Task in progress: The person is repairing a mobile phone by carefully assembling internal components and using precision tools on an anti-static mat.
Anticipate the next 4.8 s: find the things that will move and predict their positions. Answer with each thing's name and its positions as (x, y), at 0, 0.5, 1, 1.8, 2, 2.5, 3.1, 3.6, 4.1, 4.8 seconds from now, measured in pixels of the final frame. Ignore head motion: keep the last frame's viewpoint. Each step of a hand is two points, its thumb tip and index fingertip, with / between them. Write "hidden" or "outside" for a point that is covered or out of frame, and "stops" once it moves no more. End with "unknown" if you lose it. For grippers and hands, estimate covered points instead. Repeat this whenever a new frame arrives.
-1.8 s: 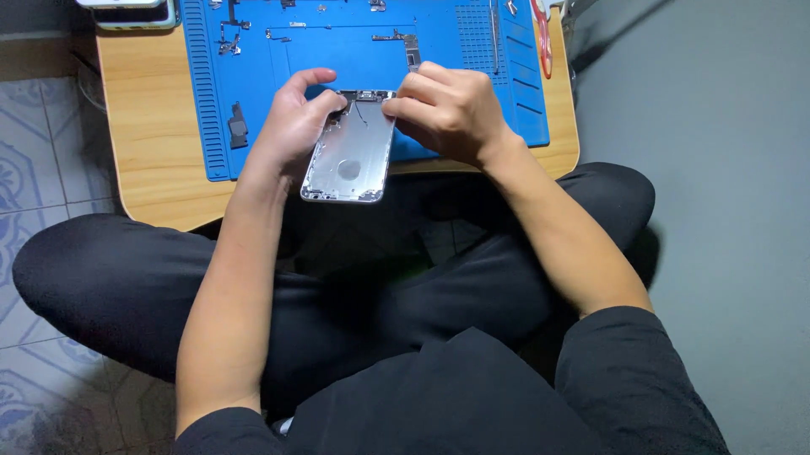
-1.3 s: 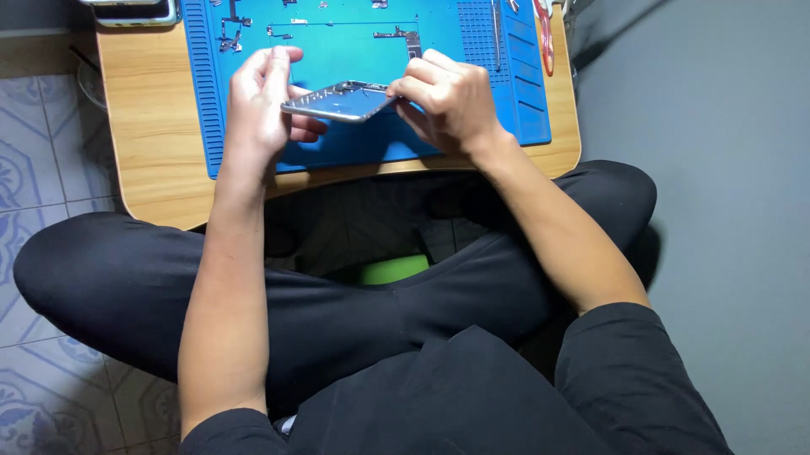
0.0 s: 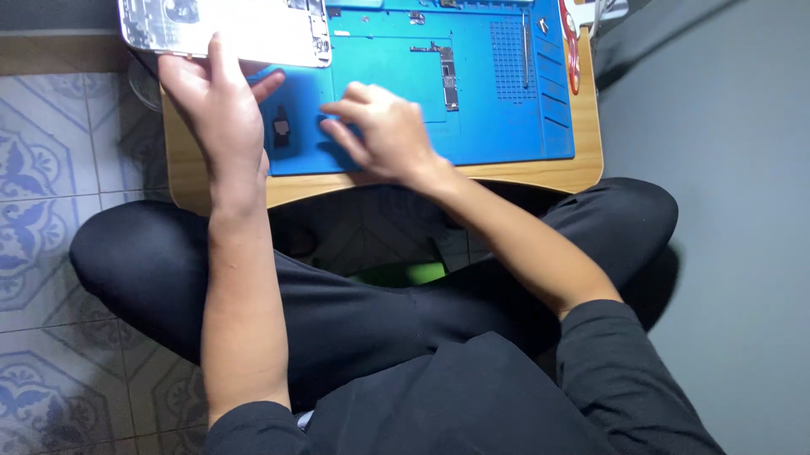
silver phone back housing: (228, 25) (226, 30) (323, 69) (356, 94) (356, 93) (350, 81) (347, 78) (341, 79) (336, 78) (353, 106)
black speaker module: (281, 129) (283, 134) (431, 94) (396, 130) (393, 133) (388, 127) (388, 126) (384, 121) (379, 114) (396, 96)
left hand: (214, 41)/(199, 35) (209, 50)/(170, 18) (310, 77)/(301, 46) (342, 91)/(342, 63) (342, 89)/(345, 62) (333, 79)/(322, 46) (385, 119)/(336, 64) (378, 112)/(330, 61) (380, 112)/(308, 46) (376, 91)/(368, 53)
right hand: (328, 122)/(327, 108) (293, 130)/(297, 112) (436, 81)/(442, 40) (394, 127)/(399, 115) (393, 131)/(397, 116) (395, 134)/(394, 120) (397, 130)/(396, 109) (387, 137)/(389, 118) (393, 125)/(382, 119) (408, 113)/(393, 98)

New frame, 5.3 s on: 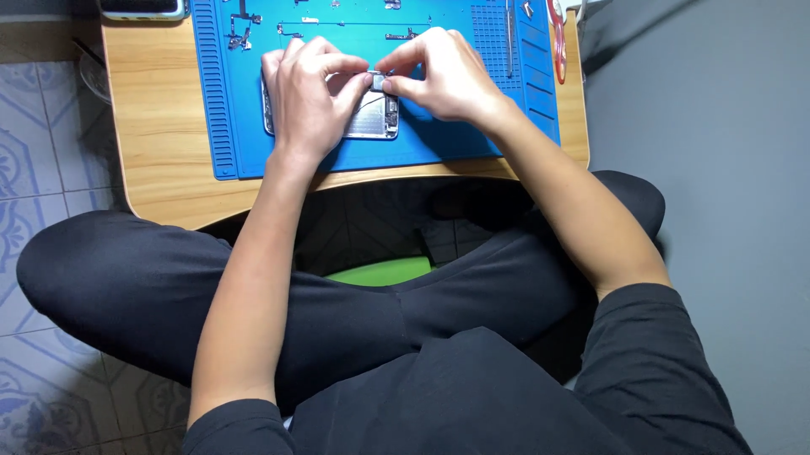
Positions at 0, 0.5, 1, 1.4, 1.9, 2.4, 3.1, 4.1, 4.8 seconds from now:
left hand: (370, 71)/(363, 70) (365, 66)/(359, 67) (367, 76)/(359, 79) (365, 83)/(358, 88) (365, 85)/(363, 86) (365, 87)/(362, 87) (363, 82)/(363, 82) (349, 100)/(343, 103) (358, 82)/(346, 77)
right hand: (386, 83)/(382, 67) (382, 74)/(389, 76) (389, 80)/(392, 81) (392, 87)/(396, 86) (391, 87)/(397, 88) (392, 89)/(396, 88) (389, 84)/(391, 83) stops

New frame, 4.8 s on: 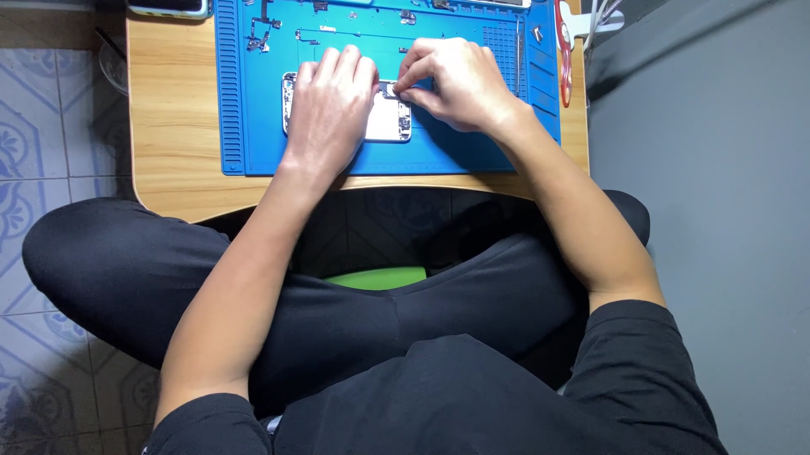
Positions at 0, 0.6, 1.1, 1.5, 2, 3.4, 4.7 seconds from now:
left hand: (377, 81)/(365, 76) (379, 71)/(372, 68) (367, 81)/(360, 87) (387, 89)/(377, 99) (382, 95)/(378, 96) (386, 95)/(386, 91) (388, 86)/(386, 85)
right hand: (407, 90)/(406, 90) (403, 92)/(405, 90) (406, 88)/(407, 89) (404, 88)/(406, 89) (411, 88)/(406, 87) (403, 83)/(411, 84) (545, 23)/(551, 26)

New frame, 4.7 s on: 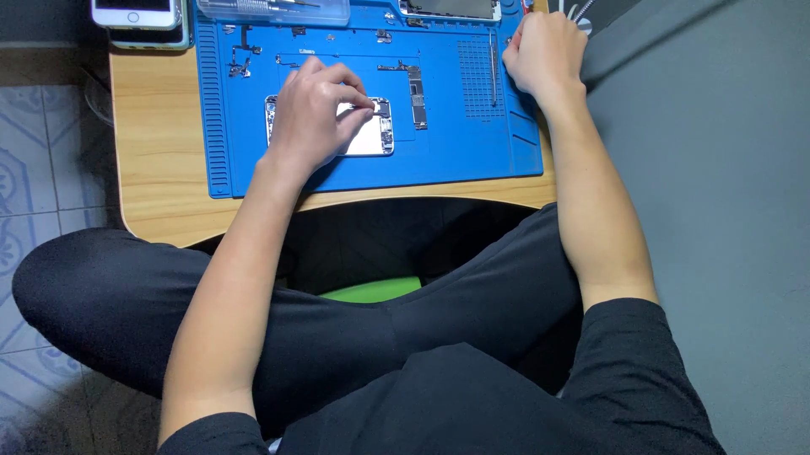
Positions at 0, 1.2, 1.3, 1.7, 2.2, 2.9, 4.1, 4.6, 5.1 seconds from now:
small metal bracket: (511, 43) (375, 103) (375, 104) (379, 107) (376, 117) (372, 114) (372, 112) (374, 114) hidden
right hand: (517, 38)/(523, 40) (389, 112)/(388, 106) (387, 109)/(394, 110) (389, 114)/(382, 106) (387, 119)/(385, 112) stops

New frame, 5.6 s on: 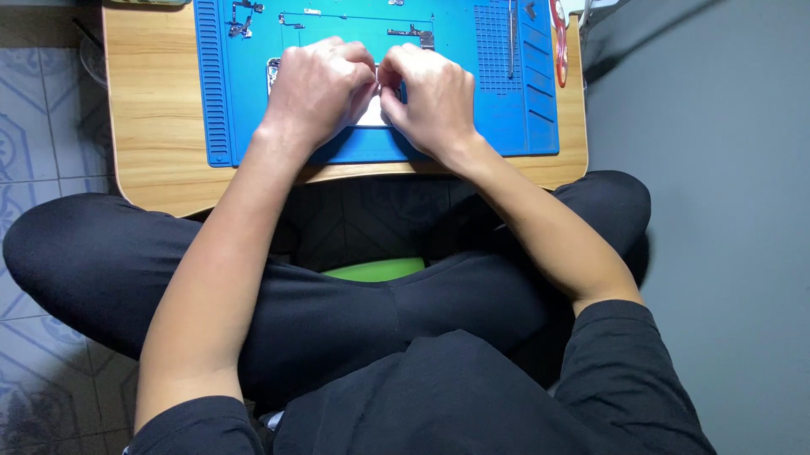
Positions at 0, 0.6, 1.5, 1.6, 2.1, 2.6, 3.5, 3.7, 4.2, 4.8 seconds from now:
metal tweezers: (511, 39) (511, 39) (512, 35) (512, 35) (505, 81) (440, 87) (412, 92) stops
left hand: (368, 76)/(362, 82) (366, 71)/(361, 73) (377, 68)/(369, 69) (378, 70)/(368, 71) (373, 68)/(378, 70) stops
right hand: (392, 85)/(392, 81) (406, 70)/(401, 52) (514, 36)/(515, 20) (515, 38)/(520, 8) (503, 70)/(518, 50) (433, 92)/(430, 82) (414, 97)/(416, 91) (413, 99)/(414, 91) (415, 99)/(417, 96) (414, 98)/(407, 83)

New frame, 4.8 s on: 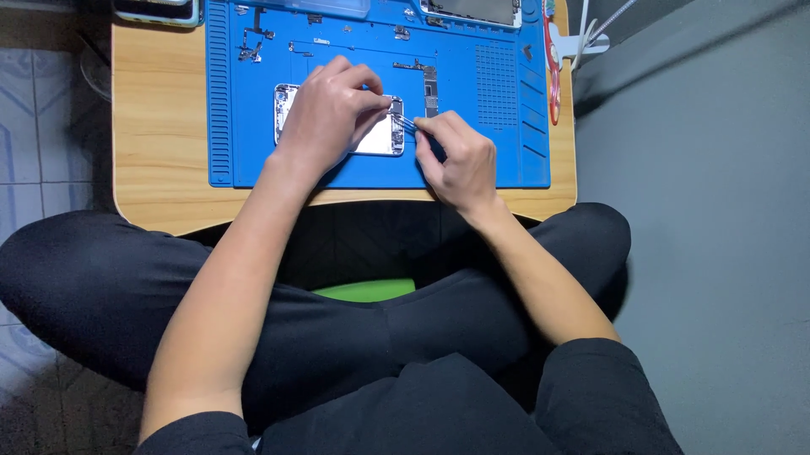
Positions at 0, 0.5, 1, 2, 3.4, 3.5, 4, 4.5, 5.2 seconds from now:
metal tweezers: (419, 129) (420, 129) (418, 130) (417, 125) (423, 135) (424, 137) (420, 135) (446, 131) (499, 48)
right hand: (422, 135)/(416, 121) (423, 134)/(418, 121) (422, 133)/(416, 123) (422, 129)/(414, 118) (419, 137)/(413, 124) (419, 137)/(412, 124) (419, 141)/(412, 126) (435, 125)/(434, 116) (479, 59)/(473, 64)

